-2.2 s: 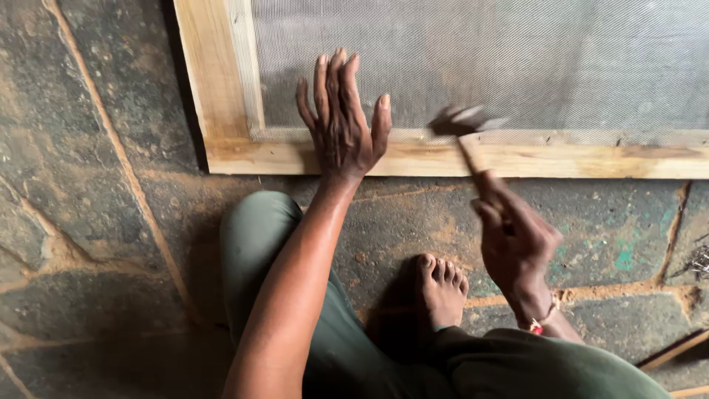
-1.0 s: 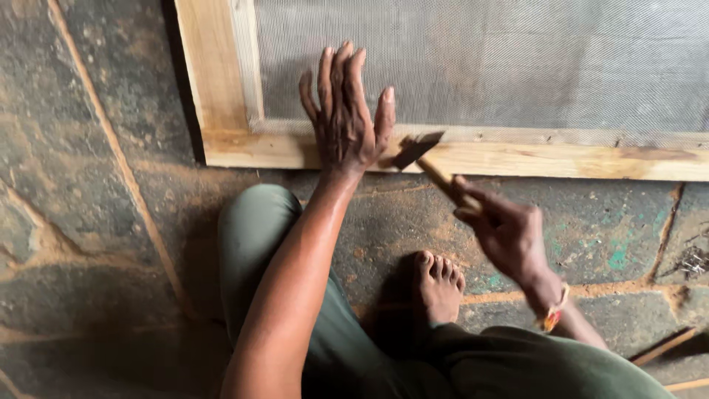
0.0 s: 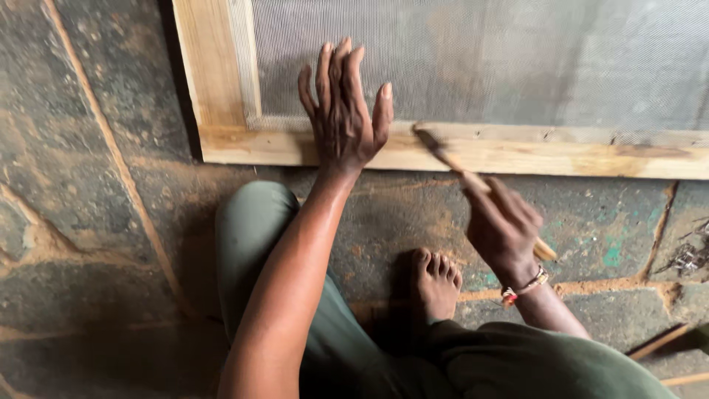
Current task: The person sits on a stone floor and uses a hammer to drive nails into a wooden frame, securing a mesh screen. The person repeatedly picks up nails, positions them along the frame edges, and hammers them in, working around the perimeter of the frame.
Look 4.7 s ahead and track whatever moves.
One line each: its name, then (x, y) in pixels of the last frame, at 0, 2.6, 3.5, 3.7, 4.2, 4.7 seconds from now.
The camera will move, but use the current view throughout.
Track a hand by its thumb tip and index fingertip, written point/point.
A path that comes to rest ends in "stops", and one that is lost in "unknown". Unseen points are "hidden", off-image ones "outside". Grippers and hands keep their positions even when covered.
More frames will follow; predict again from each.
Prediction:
wooden-handled hammer: (476, 186) (475, 248) stops
small metal nail: hidden hidden (425, 163) (407, 134) (405, 119) (408, 118)
left hand: (384, 87)/(358, 49) (276, 42)/(220, 13) (418, 175)/(427, 156) (400, 139)/(405, 130) (402, 119)/(403, 115) (405, 118)/(406, 115)
right hand: (476, 193)/(469, 182) (407, 275)/(409, 264) (434, 172)/(434, 163) (432, 152)/(439, 131) (443, 135)/(428, 131) (438, 145)/(429, 136)

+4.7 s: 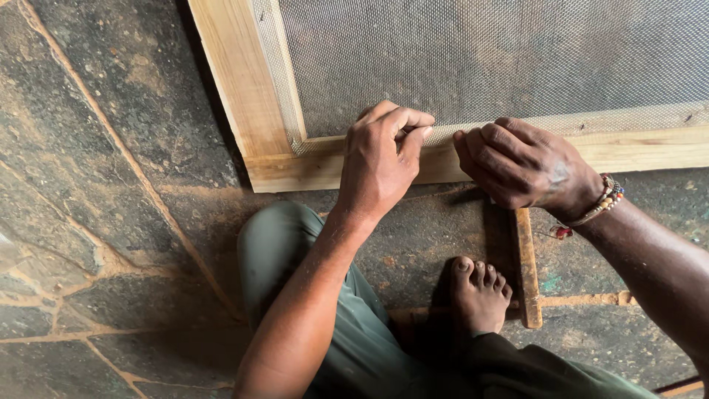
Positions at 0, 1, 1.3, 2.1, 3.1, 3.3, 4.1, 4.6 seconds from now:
wooden-handled hammer: (526, 255) (526, 255) (526, 255) (531, 249) (503, 206) (509, 202) (519, 224) (495, 196)
left hand: (427, 127)/(428, 123) (432, 135)/(438, 122) (429, 139)/(437, 120) (425, 141)/(424, 127) (419, 144)/(414, 121) (421, 144)/(411, 113) (247, 20)/outside (262, 26)/(182, 7)
right hand: (473, 148)/(460, 141) (467, 149)/(459, 142) (459, 177)/(456, 156) (523, 270)/(540, 259) (491, 211)/(502, 190) (500, 213)/(518, 194) (503, 242)/(530, 213) (499, 229)/(501, 199)

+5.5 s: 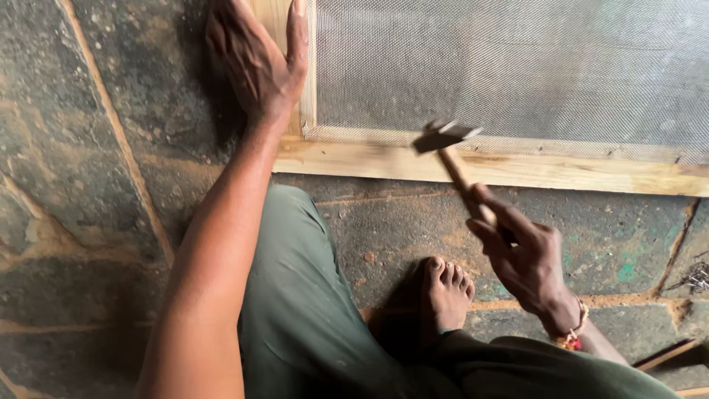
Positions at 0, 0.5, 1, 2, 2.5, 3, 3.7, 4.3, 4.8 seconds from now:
wooden-handled hammer: (476, 202) (474, 197) (486, 242) (495, 267) stops
small metal nail: hidden hidden hidden hidden hidden outside (494, 201) (418, 130) (416, 134)
left hand: (297, 19)/outside (298, 18)/outside outside unknown
right hand: (477, 224)/(483, 195) (471, 217)/(470, 197) (482, 260)/(497, 231) (417, 281)/(415, 260) (418, 280)/(417, 260) (416, 282)/(412, 264) (491, 217)/(487, 214) (457, 184)/(471, 168) (438, 178)/(428, 161)

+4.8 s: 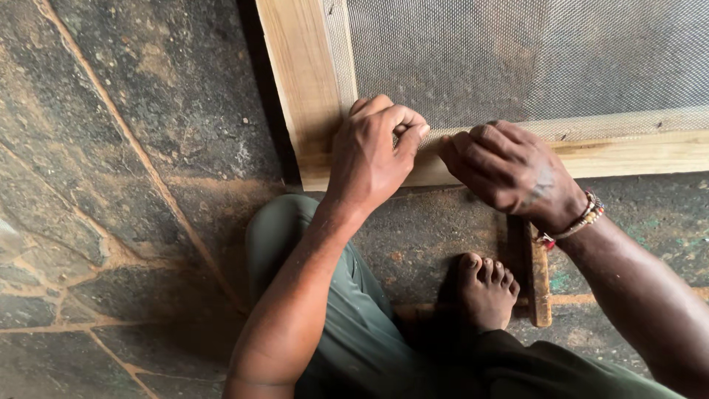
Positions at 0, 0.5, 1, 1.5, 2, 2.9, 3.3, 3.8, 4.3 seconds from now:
wooden-handled hammer: (538, 260) (538, 260) (538, 260) (538, 260) (542, 241) (522, 211) (521, 205) (519, 208) (529, 183)
small metal nail: (427, 127) (431, 128) (433, 131) (432, 138) (430, 139) stops
left hand: (424, 127)/(416, 131) (428, 127)/(421, 133) (427, 130)/(422, 136) (428, 139)/(421, 139) (430, 144)/(422, 143) (428, 150)/(416, 139) (424, 145)/(415, 140) (320, 15)/outside (332, 25)/outside
right hand: (460, 172)/(445, 156) (458, 166)/(442, 151) (457, 163)/(444, 153) (455, 172)/(450, 159) (526, 255)/(550, 248) (504, 214)/(511, 191) (505, 206)/(501, 188) (509, 218)/(527, 190) (523, 196)/(530, 178)

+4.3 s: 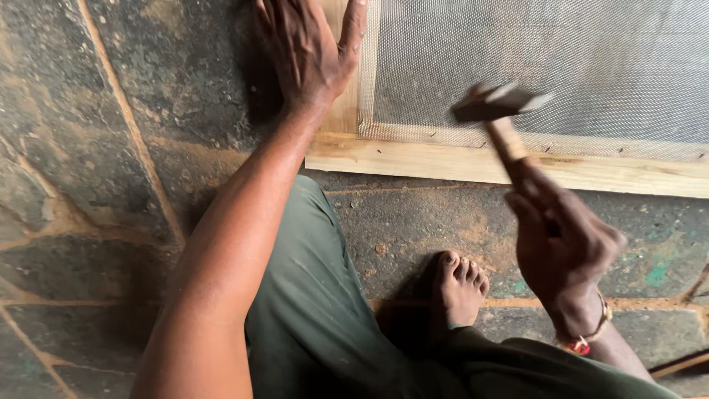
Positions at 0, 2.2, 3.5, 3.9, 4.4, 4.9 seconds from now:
wooden-handled hammer: (527, 180) (509, 195) (506, 275) stops
right hand: (519, 192)/(527, 176) (508, 191)/(490, 176) (551, 261)/(561, 245) outside (432, 277)/(432, 251) (428, 276)/(427, 255)

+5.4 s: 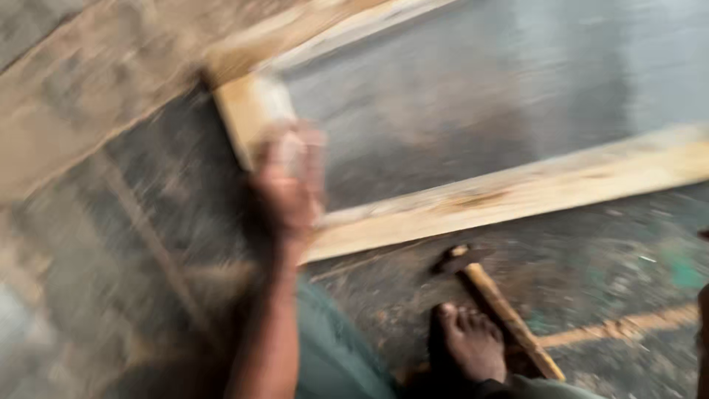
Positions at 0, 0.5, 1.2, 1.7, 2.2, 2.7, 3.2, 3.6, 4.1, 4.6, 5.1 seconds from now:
wooden-handled hammer: (505, 314) (505, 314) (505, 314) (505, 314) (505, 314) (505, 314) (505, 314) (505, 314) (506, 304) (518, 312) (415, 250)
small metal nail: (624, 234) (404, 257) (331, 212) (328, 212) (334, 214) stops
left hand: (320, 147)/(306, 144) (395, 264)/(397, 255) (328, 210)/(325, 210) (324, 210)/(323, 211) (330, 211)/(327, 213) (323, 217)/(323, 215) (325, 216)/(321, 215) (327, 221)/(325, 218) stops
right hand: (455, 298)/(451, 279) (414, 268)/(420, 255) (360, 230)/(345, 227) (357, 232)/(346, 227) (360, 233)/(347, 229) (366, 239)/(352, 233) (360, 238)/(346, 233) (356, 236)/(345, 233) (447, 283)/(470, 263) (473, 305)/(482, 276) (398, 268)/(390, 238)

